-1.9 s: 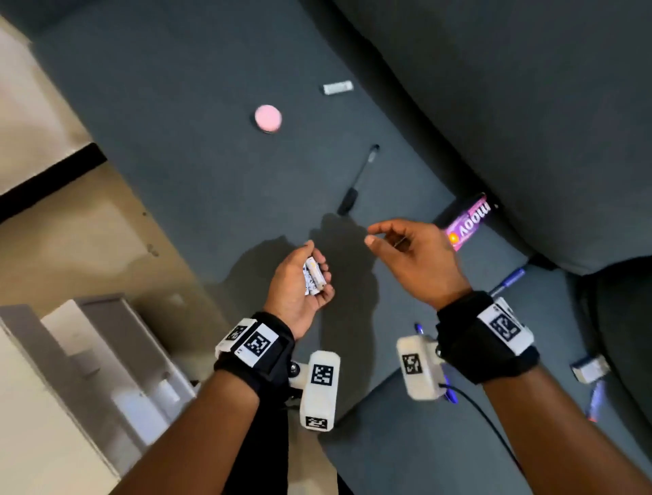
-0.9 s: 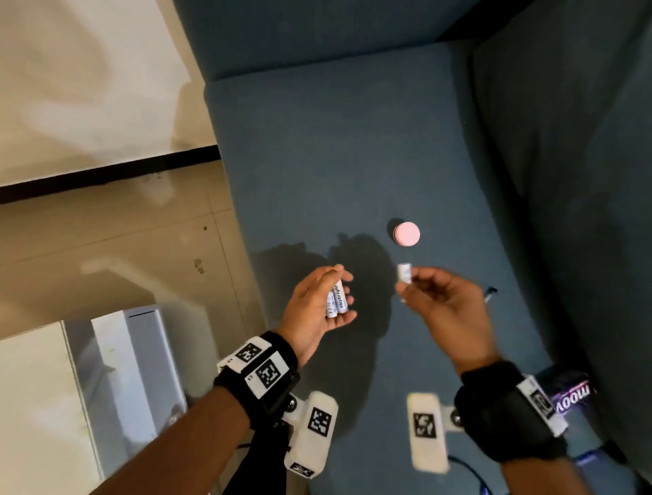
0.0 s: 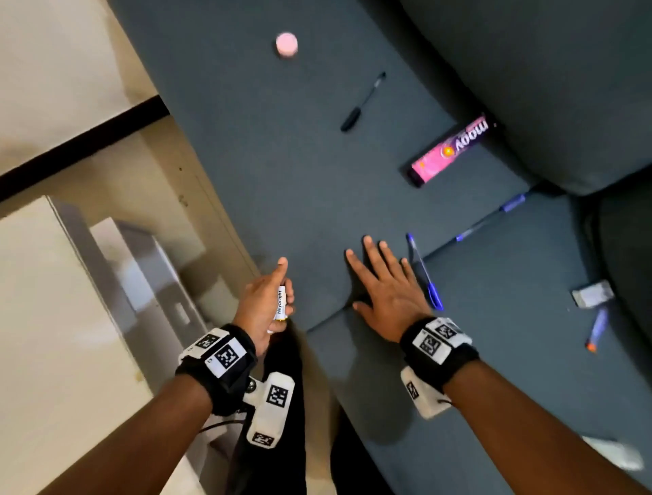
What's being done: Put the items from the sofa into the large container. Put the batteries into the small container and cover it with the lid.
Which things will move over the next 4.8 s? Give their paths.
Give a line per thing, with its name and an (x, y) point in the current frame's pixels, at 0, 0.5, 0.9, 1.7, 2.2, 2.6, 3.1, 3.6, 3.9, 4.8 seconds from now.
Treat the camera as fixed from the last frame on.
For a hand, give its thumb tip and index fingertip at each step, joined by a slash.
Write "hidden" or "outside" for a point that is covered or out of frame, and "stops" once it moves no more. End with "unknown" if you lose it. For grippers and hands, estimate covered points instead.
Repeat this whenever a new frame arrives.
bunch of white batteries: (280, 304) (276, 472) hidden hidden hidden outside outside outside outside outside
left hand: (284, 255)/(287, 289) (275, 418)/(281, 460) outside outside outside outside outside outside outside outside
right hand: (353, 304)/(352, 251) (349, 365)/(357, 321) (302, 438)/(299, 403) outside outside outside outside outside outside outside

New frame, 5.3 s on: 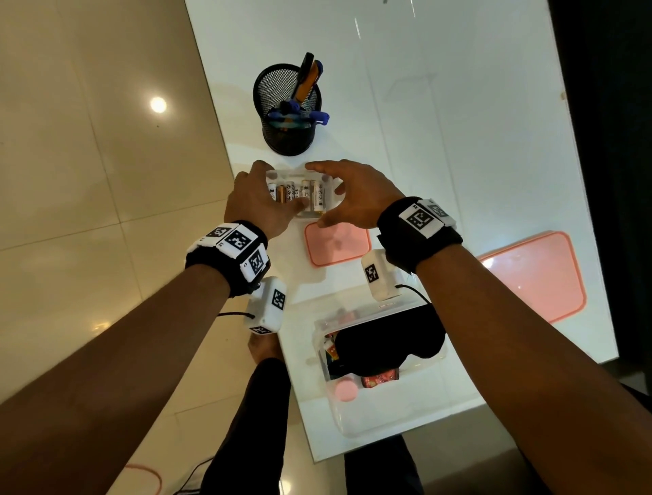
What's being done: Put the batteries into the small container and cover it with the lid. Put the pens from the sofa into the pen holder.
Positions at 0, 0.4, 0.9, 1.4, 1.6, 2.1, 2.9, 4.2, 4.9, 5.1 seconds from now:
left hand: (307, 199)/(275, 178) (290, 201)/(274, 185) (297, 223)/(301, 220) (563, 326)/(570, 329) (633, 354)/(650, 360) outside outside outside outside outside
right hand: (316, 224)/(310, 168) (318, 225)/(312, 164) (378, 231)/(382, 199) (577, 344)/(573, 326) outside/(646, 361) outside outside outside outside outside

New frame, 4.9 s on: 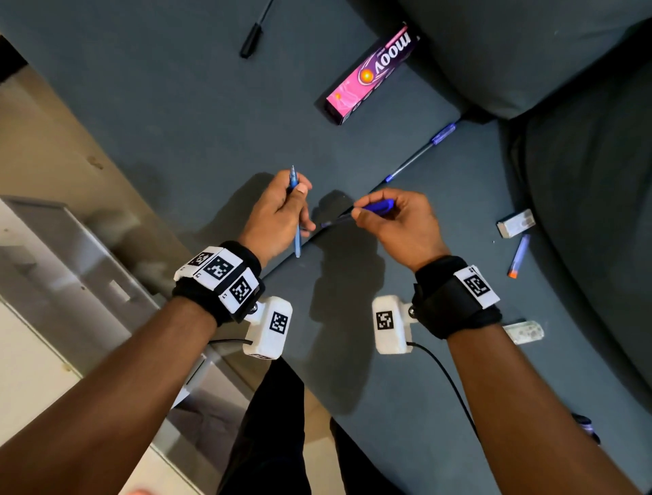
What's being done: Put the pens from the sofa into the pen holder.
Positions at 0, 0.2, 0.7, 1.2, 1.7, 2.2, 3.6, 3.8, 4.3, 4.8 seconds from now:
light blue mechanical pencil: (295, 211) (286, 212) (283, 224) (277, 226) (275, 233) (281, 236) (281, 218) (287, 215) (286, 200) (297, 188)
blue capped ballpoint pen: (354, 214) (354, 189) (293, 213) (288, 213) (283, 221) (282, 217) (283, 200) (285, 196) (288, 191) (304, 181)
clear ballpoint pen with blue cap: (421, 152) (421, 152) (421, 152) (421, 152) (421, 152) (421, 152) (421, 152) (421, 152) (420, 151) (333, 184)
left hand: (300, 185)/(309, 188) (287, 181)/(296, 189) (293, 181)/(293, 197) (284, 181)/(283, 198) (275, 189)/(278, 205) (260, 194)/(270, 208) (261, 179)/(269, 192) (258, 174)/(269, 188) (300, 154)/(292, 172) (338, 156)/(326, 163)
right hand: (354, 213)/(356, 210) (366, 199)/(369, 193) (343, 224)/(341, 219) (332, 218)/(343, 214) (321, 243)/(326, 240) (311, 259)/(307, 257) (304, 240)/(303, 241) (321, 228)/(325, 221) (408, 150)/(405, 169) (332, 192)/(339, 206)

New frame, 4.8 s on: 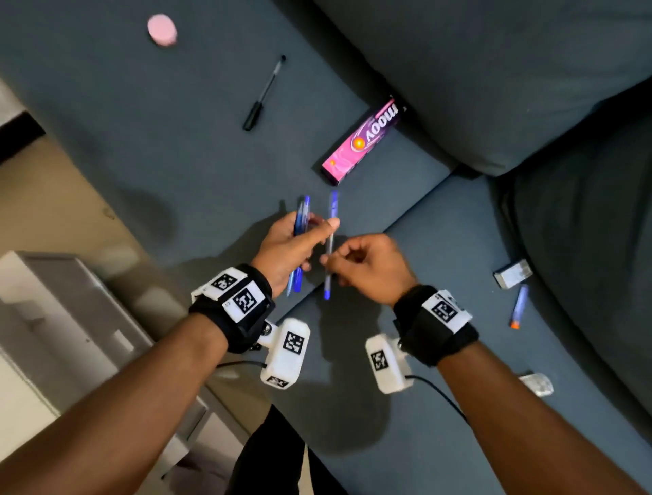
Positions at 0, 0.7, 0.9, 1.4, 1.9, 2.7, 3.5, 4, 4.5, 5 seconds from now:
light blue mechanical pencil: (294, 253) (133, 182) (125, 169) hidden hidden hidden outside outside outside outside
blue capped ballpoint pen: (302, 245) (135, 180) (128, 168) (211, 213) (380, 399) outside outside outside outside outside
clear ballpoint pen with blue cap: (330, 245) (125, 169) (112, 156) (194, 205) (395, 421) outside outside outside outside outside
black capped pen: (264, 94) (286, 98) (275, 108) (264, 228) (377, 360) (332, 467) outside outside outside outside
left hand: (333, 221)/(322, 226) (142, 137)/(139, 163) (134, 123)/(135, 150) (233, 237)/(216, 227) (390, 411)/(389, 418) outside outside outside outside outside
right hand: (328, 254)/(336, 266) (238, 98)/(260, 125) (241, 110)/(254, 125) (241, 230)/(235, 221) (392, 404)/(392, 365) outside outside outside outside outside

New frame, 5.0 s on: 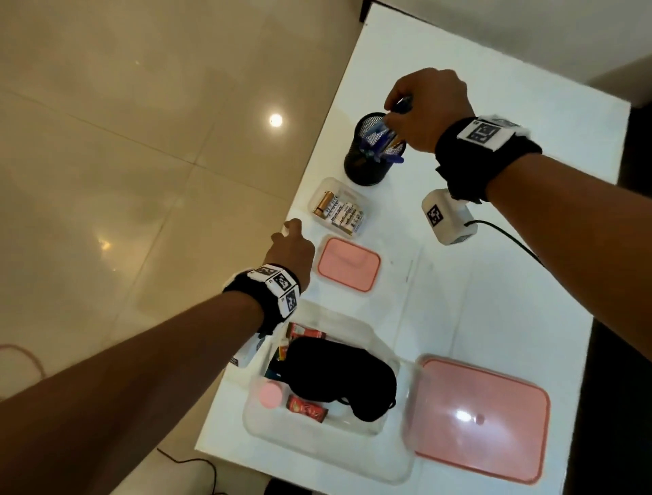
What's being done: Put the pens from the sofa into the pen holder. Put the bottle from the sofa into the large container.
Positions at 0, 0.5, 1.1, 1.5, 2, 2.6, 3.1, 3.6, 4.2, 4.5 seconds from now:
light blue mechanical pencil: (385, 126) (390, 129) (380, 139) (382, 135) hidden hidden hidden hidden hidden hidden
left hand: (290, 269)/(289, 249) (292, 268)/(286, 253) (288, 281)/(289, 258) (290, 276)/(291, 253) (333, 280)/(320, 280) outside outside outside outside outside
right hand: (387, 112)/(387, 105) (405, 123)/(403, 116) (388, 141)/(393, 133) (392, 139)/(386, 132) (495, 355)/(492, 351) outside outside outside outside outside

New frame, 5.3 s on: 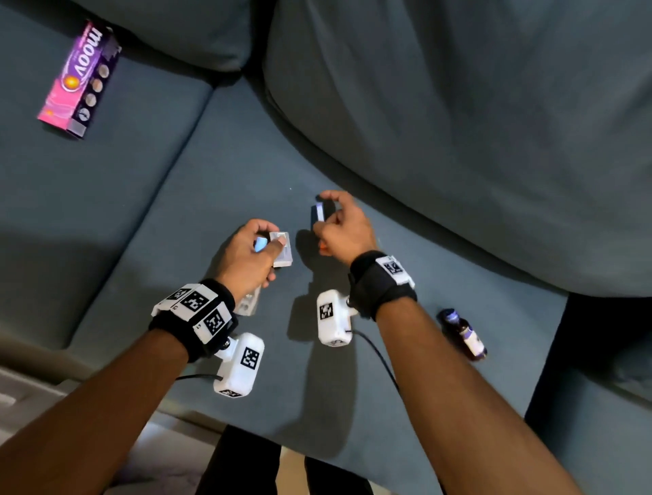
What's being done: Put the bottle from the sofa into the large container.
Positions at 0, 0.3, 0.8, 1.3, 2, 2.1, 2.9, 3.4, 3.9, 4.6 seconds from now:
clear spray bottle with blue top: (253, 278) (289, 302) (343, 362) outside outside outside outside outside outside outside
small white box: (280, 249) (315, 278) (366, 334) outside outside outside outside outside stops
slim blue tube with orange cap: (321, 225) (412, 320) (455, 343) (338, 476) hidden hidden hidden outside hidden hidden
brown medicine bottle: (465, 335) (465, 335) (447, 336) (331, 469) outside outside outside outside stops
left hand: (280, 236)/(278, 234) (315, 265)/(318, 263) (368, 320)/(366, 316) (286, 481)/(279, 479) outside outside outside outside outside outside
right hand: (320, 227)/(317, 200) (409, 328)/(409, 304) (440, 346)/(447, 327) (323, 485)/(328, 458) outside outside outside outside outside outside

